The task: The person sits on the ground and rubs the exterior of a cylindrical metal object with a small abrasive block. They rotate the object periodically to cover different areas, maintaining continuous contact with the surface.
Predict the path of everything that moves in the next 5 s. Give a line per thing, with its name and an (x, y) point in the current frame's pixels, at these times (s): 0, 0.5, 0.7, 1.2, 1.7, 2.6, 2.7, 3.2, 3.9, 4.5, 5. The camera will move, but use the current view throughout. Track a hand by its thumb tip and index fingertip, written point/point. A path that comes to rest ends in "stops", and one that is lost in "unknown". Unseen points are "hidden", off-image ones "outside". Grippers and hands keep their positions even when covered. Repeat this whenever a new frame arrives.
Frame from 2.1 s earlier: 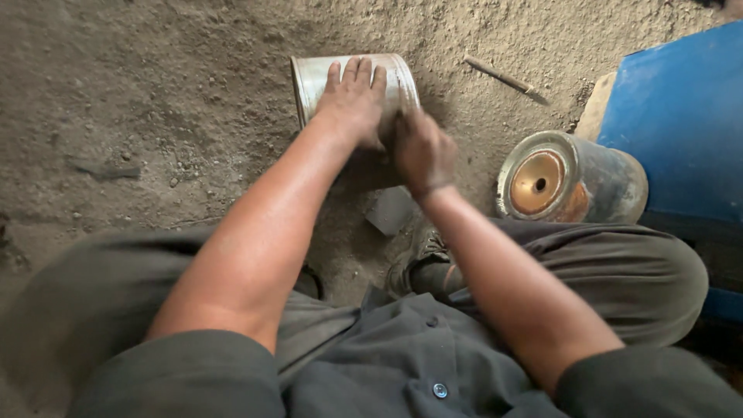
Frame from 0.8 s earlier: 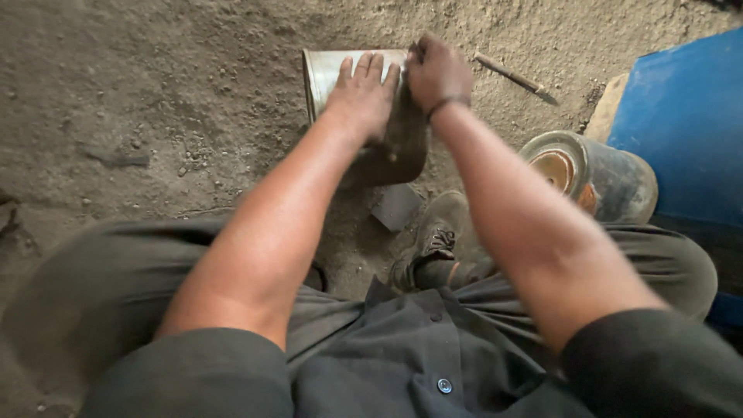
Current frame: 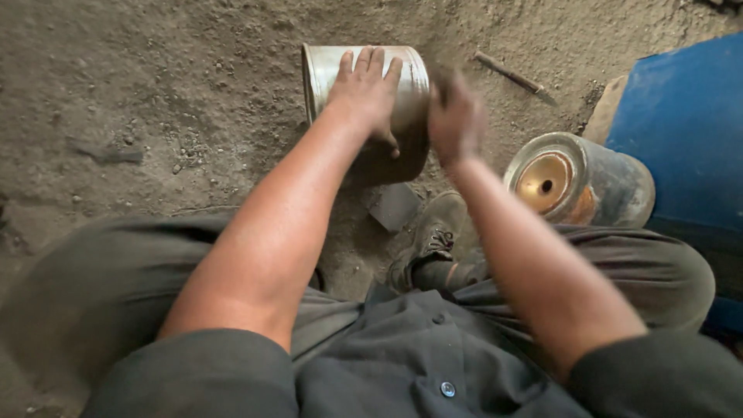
dark gray sandpaper piece: (439, 81) (418, 72) (406, 121) (412, 72) (405, 45) (405, 127) (410, 95) (403, 124) (412, 96) (402, 107) (412, 130)
left hand: (392, 154)/(395, 53) (390, 146)/(392, 50) (389, 143)/(394, 52) (386, 117)/(396, 47) (387, 145)/(391, 64) (385, 144)/(384, 61) (381, 144)/(387, 69) (384, 140)/(386, 61) (387, 153)/(392, 65) (383, 135)/(388, 53) (389, 149)/(386, 55)
right hand: (431, 91)/(439, 85) (413, 74)/(428, 74) (407, 118)/(412, 119) (411, 69)/(418, 68) (405, 44)/(410, 45) (410, 116)/(413, 110) (409, 84)/(416, 85) (408, 120)/(412, 121) (409, 91)/(418, 90) (401, 98)/(405, 105) (412, 125)/(413, 124)

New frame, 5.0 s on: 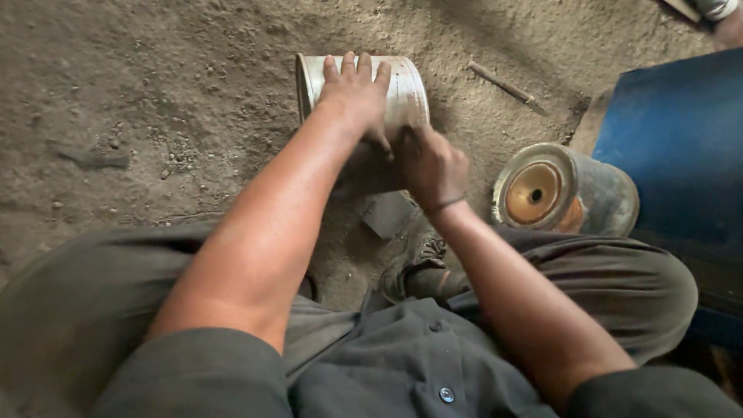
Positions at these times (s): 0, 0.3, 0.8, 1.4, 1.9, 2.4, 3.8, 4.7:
dark gray sandpaper piece: (406, 138) (401, 54) (412, 62) (413, 57) (415, 80) (418, 114) (414, 51) (401, 128)
right hand: (406, 133)/(408, 133) (399, 53)/(404, 51) (407, 59)/(414, 56) (408, 57)/(411, 54) (413, 77)/(418, 74) (417, 108)/(421, 105) (411, 50)/(417, 47) (403, 122)/(407, 122)

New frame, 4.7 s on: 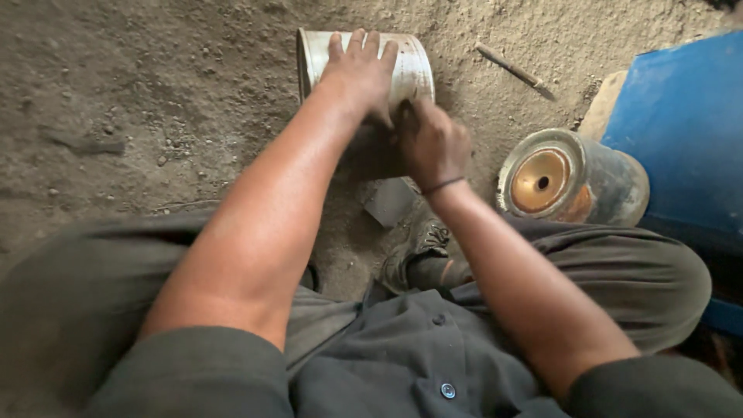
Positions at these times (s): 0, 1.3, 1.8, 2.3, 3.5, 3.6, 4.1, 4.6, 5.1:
silver metal cylindrical pot: (367, 102) (349, 95) (346, 100) (354, 95) (308, 83) (289, 90) (351, 74) (360, 91) (367, 99)
dark gray sandpaper piece: (404, 113) (364, 83) hidden hidden (390, 126) (380, 121) (389, 43) hidden hidden
left hand: (384, 135)/(390, 42) (308, 86)/(302, 71) (299, 92)/(304, 76) (300, 75)/(304, 65) (359, 152)/(356, 146) (351, 143)/(348, 145) (340, 44)/(336, 54) (323, 60)/(312, 73) (348, 134)/(313, 49)
right hand: (407, 106)/(410, 106) (360, 109)/(369, 65) (381, 85)/(384, 55) (394, 78)/(392, 51) (394, 94)/(383, 98) (388, 95)/(376, 98) (393, 55)/(393, 25) (359, 100)/(358, 77) (363, 90)/(366, 76)

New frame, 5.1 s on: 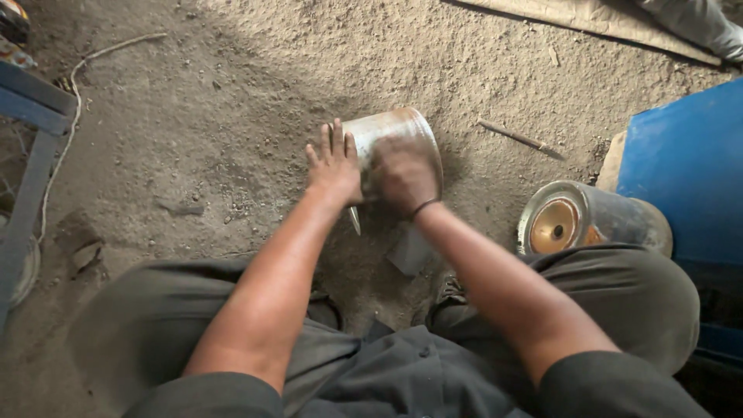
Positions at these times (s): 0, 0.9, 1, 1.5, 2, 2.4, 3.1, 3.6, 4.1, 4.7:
dark gray sandpaper piece: hidden hidden hidden hidden hidden hidden hidden (371, 157) (379, 144) (380, 144)
left hand: (371, 195)/(344, 133) (364, 204)/(344, 137) (363, 209)/(342, 142) (364, 204)/(341, 134) (372, 201)/(343, 128) (368, 204)/(343, 133) (369, 200)/(343, 132) (360, 189)/(346, 127) (364, 128)/(367, 123) (358, 139)/(360, 132)
right hand: (382, 159)/(385, 149) (387, 169)/(384, 143) (410, 148)/(415, 123) (409, 150)/(416, 128) (390, 167)/(389, 147) (403, 153)/(409, 133) (387, 169)/(389, 156) (369, 182)/(371, 153) (392, 164)/(388, 150) (409, 139)/(415, 124)

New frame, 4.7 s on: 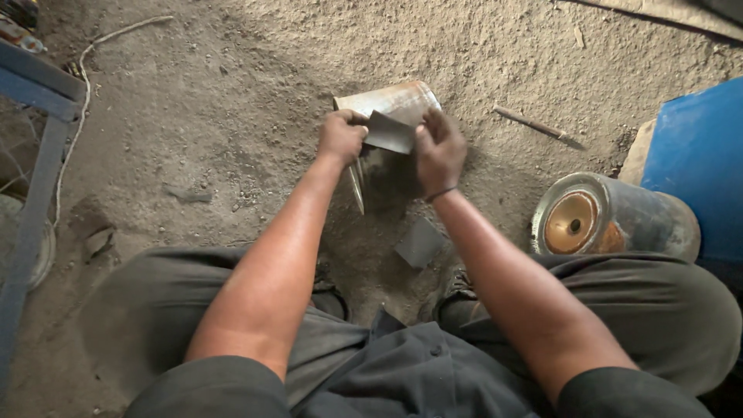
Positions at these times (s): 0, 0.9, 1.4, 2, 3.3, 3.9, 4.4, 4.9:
dark gray sandpaper piece: (390, 132) (389, 137) (384, 141) (406, 125) (400, 130) (397, 130) (433, 102) (411, 127)
left hand: (367, 127)/(370, 120) (367, 122)/(374, 128) (368, 123)/(371, 123) (372, 113)/(374, 127) (390, 121)/(388, 128) (382, 124)/(380, 130) (393, 137)/(390, 141) (396, 175)/(380, 110)
right hand: (420, 128)/(427, 111) (407, 137)/(402, 131) (395, 150)/(385, 137) (417, 150)/(408, 126) (420, 132)/(423, 116) (434, 126)/(424, 124) (431, 107)/(428, 95) (409, 158)/(409, 130)

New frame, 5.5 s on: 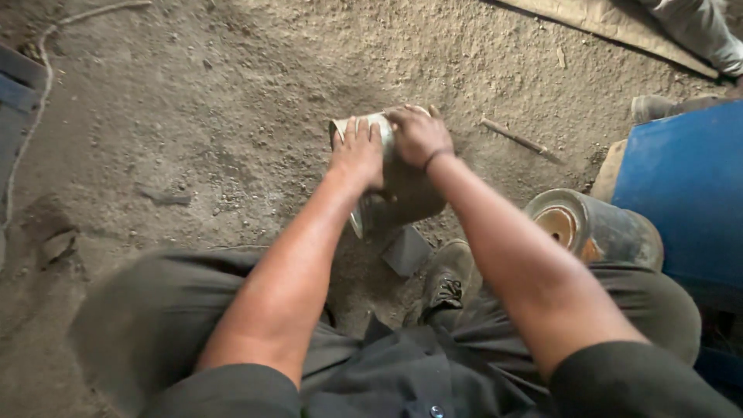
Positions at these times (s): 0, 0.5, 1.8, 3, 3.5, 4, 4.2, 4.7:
dark gray sandpaper piece: (397, 120) (396, 127) (412, 149) (403, 145) (402, 119) (415, 141) (407, 117) (419, 141)
left hand: (386, 190)/(373, 120) (376, 183)/(379, 122) (379, 191)/(386, 121) (385, 187)/(376, 112) (388, 197)/(385, 121) (382, 193)/(386, 114) (385, 197)/(387, 119) (383, 192)/(395, 119)
right hand: (397, 128)/(389, 115) (395, 131)/(392, 119) (405, 172)/(409, 154) (389, 170)/(404, 141) (401, 123)/(398, 113) (411, 151)/(413, 128) (405, 121)/(404, 108) (414, 151)/(413, 129)

